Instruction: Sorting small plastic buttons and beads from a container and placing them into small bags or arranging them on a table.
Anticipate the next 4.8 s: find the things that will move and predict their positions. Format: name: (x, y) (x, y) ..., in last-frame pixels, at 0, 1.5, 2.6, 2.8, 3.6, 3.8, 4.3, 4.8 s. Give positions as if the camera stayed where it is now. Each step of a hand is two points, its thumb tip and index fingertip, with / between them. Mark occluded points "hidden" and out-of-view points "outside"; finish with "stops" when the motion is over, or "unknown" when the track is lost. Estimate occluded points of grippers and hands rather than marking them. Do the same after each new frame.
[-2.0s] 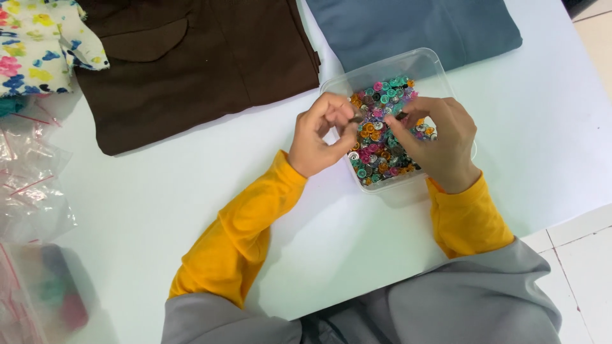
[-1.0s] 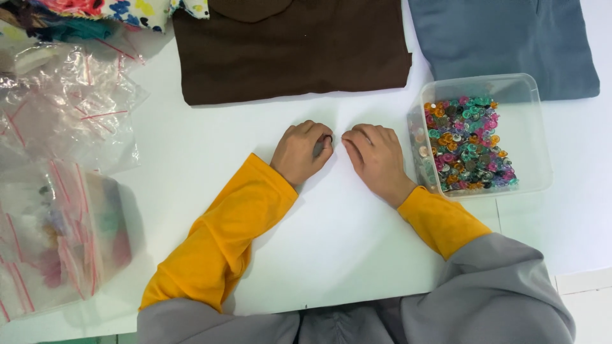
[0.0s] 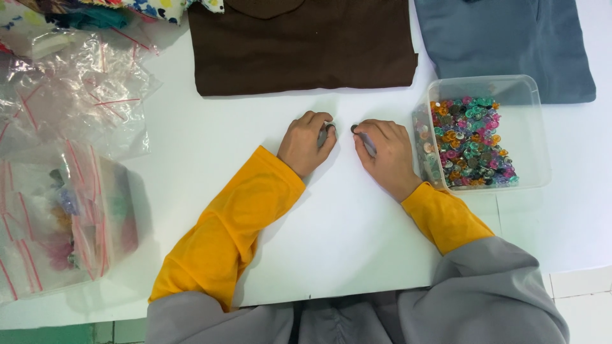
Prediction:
dark bronze round button: (355, 128) (377, 124) stops
dark bronze round button: (329, 125) (350, 123) stops
left hand: (333, 129)/(330, 120) (437, 147)/(444, 122) (461, 130)/(459, 120) (462, 134)/(481, 105) (493, 128)/(493, 125) (490, 128)/(486, 124) (488, 121)/(474, 129) (481, 126)/(467, 131)
right hand: (355, 136)/(356, 132) (459, 164)/(461, 131) (501, 129)/(485, 114) (513, 126)/(498, 104) (513, 132)/(489, 114) (513, 132)/(489, 114) (514, 124)/(487, 117) (538, 132)/(504, 108)

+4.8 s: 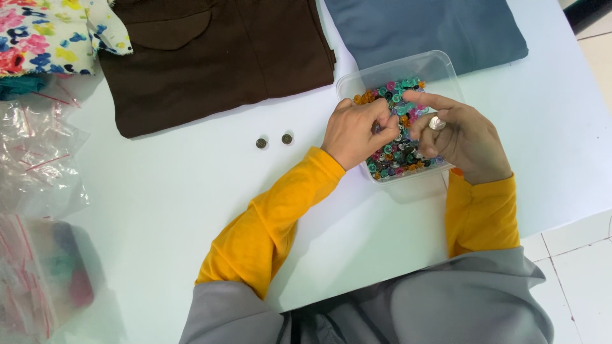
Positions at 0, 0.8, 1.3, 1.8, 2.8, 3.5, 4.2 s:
dark bronze round button: hidden hidden (401, 120) (307, 210) (240, 151) stops
dark bronze round button: hidden hidden hidden (287, 141) (218, 160) (208, 155) (209, 164)
left hand: (389, 119)/(376, 127) (391, 121)/(397, 113) (388, 118)/(392, 121) (289, 146)/(281, 139) (215, 157)/(215, 155) (210, 155)/(211, 154) (217, 162)/(205, 144)
right hand: (439, 116)/(405, 97) (411, 129)/(405, 117) (406, 120)/(407, 112) (314, 213)/(302, 216) (229, 154)/(225, 150) (233, 157)/(228, 148) (244, 168)/(240, 156)

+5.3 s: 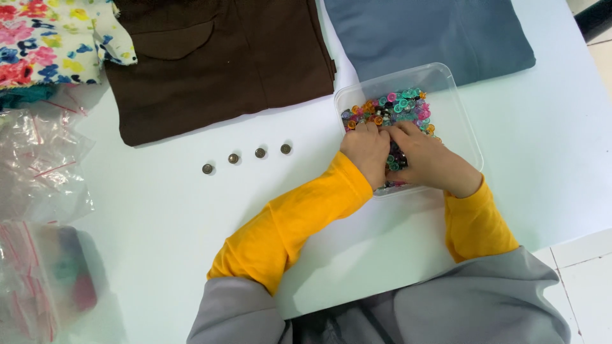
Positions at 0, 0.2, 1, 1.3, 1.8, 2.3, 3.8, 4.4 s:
dark bronze round button: hidden hidden hidden hidden hidden (409, 122) (295, 193) (296, 174)
left hand: (372, 156)/(378, 146) (379, 151)/(378, 149) (405, 133)/(388, 132) (408, 130)/(383, 136) (397, 134)/(396, 123) (393, 129)/(397, 115) (272, 189)/(271, 182) (268, 182)/(266, 174)
right hand: (381, 182)/(386, 136) (388, 165)/(385, 137) (416, 120)/(406, 108) (423, 115)/(407, 102) (424, 119)/(413, 105) (416, 118)/(413, 113) (291, 196)/(288, 195) (286, 184)/(283, 172)

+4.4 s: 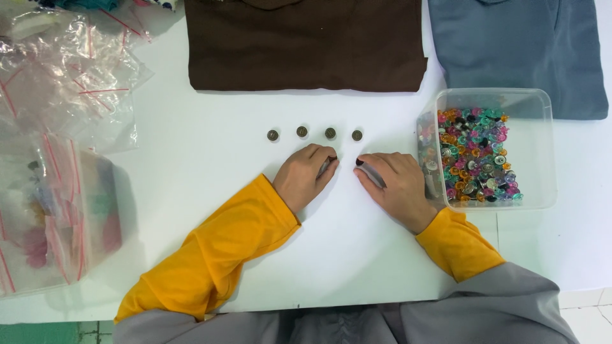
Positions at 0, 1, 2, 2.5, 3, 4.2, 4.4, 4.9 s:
dark bronze round button: (360, 162) (358, 148) (370, 145) stops
dark bronze round button: (333, 159) (335, 150) (347, 147) stops
left hand: (334, 164)/(334, 155) (334, 159)/(336, 145) (479, 181)/(493, 149) (453, 157)/(462, 145) (490, 150)/(499, 148) (488, 145)/(504, 141) (489, 146)/(505, 134) (526, 146)/(537, 119)
right hand: (357, 171)/(359, 158) (363, 157)/(363, 151) (487, 183)/(493, 135) (476, 167)/(476, 140) (509, 149)/(505, 134) (563, 131)/(531, 116) (557, 137)/(538, 115) (551, 143)/(535, 119)

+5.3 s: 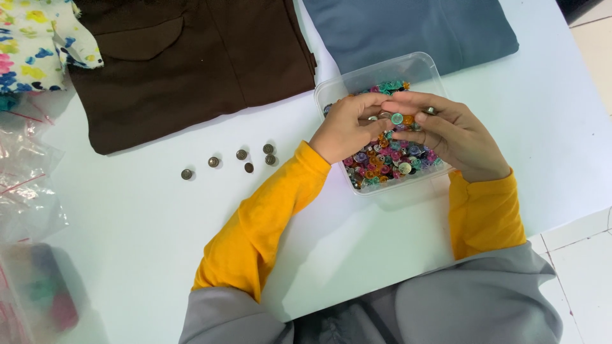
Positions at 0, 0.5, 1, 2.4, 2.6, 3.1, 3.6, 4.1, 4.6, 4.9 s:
dark bronze round button: (430, 111) (434, 102) (434, 107) (414, 112) (419, 129) (305, 162) (223, 186) (218, 178) (222, 174) (222, 170)
dark bronze round button: hidden hidden hidden hidden (303, 157) (191, 189) (206, 190) (202, 193) (195, 184) (197, 180)
left hand: (390, 120)/(394, 104) (388, 124)/(390, 88) (408, 129)/(408, 117) (355, 142)/(367, 136) (292, 154)/(302, 151) (185, 192)/(191, 186) (200, 193)/(199, 188) (208, 199)/(195, 188) (196, 189)/(189, 183) (196, 188)/(191, 184)
right hand: (418, 116)/(393, 95) (424, 110)/(401, 89) (425, 110)/(399, 99) (401, 122)/(386, 103) (413, 144)/(378, 128) (271, 202)/(253, 183) (203, 190)/(197, 189) (199, 190)/(201, 186) (206, 184)/(205, 184) (206, 179)/(206, 176)

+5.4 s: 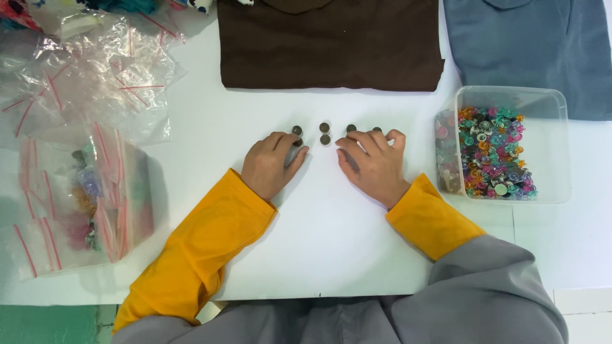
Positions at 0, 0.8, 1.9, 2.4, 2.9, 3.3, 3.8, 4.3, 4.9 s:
left hand: (304, 150)/(296, 139) (305, 155)/(301, 142) (476, 172)/(475, 133) (469, 135)/(474, 134) (475, 143)/(491, 127) (473, 155)/(478, 147) (488, 159)/(485, 154) (484, 158)/(483, 147) (497, 149)/(503, 138)
right hand: (338, 149)/(339, 142) (353, 148)/(353, 143) (506, 186)/(513, 151) (495, 151)/(496, 130) (536, 135)/(533, 124) (498, 178)/(500, 161) (520, 152)/(517, 138) (534, 148)/(524, 141) (551, 142)/(540, 132)

